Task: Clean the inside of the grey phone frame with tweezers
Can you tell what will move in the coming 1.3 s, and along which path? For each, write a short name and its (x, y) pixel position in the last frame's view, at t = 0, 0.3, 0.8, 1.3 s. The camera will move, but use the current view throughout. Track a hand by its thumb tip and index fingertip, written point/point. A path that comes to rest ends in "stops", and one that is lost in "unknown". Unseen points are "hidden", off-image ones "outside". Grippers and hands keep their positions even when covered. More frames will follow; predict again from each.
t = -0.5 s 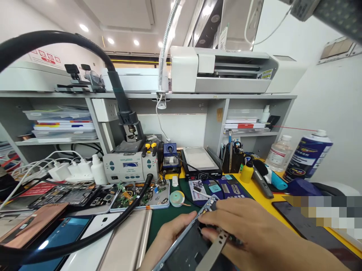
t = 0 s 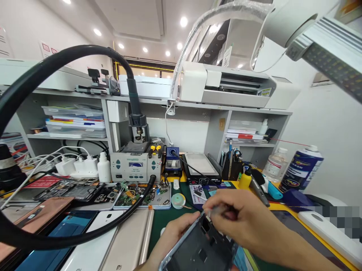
grey phone frame: (201, 248) (207, 241) (212, 237) (206, 245)
perforated metal tweezers: (223, 211) (221, 187) (223, 193) (213, 216)
right hand: (208, 212)/(206, 218) (208, 202)/(211, 212) (211, 201)/(211, 212) (210, 212)/(200, 221)

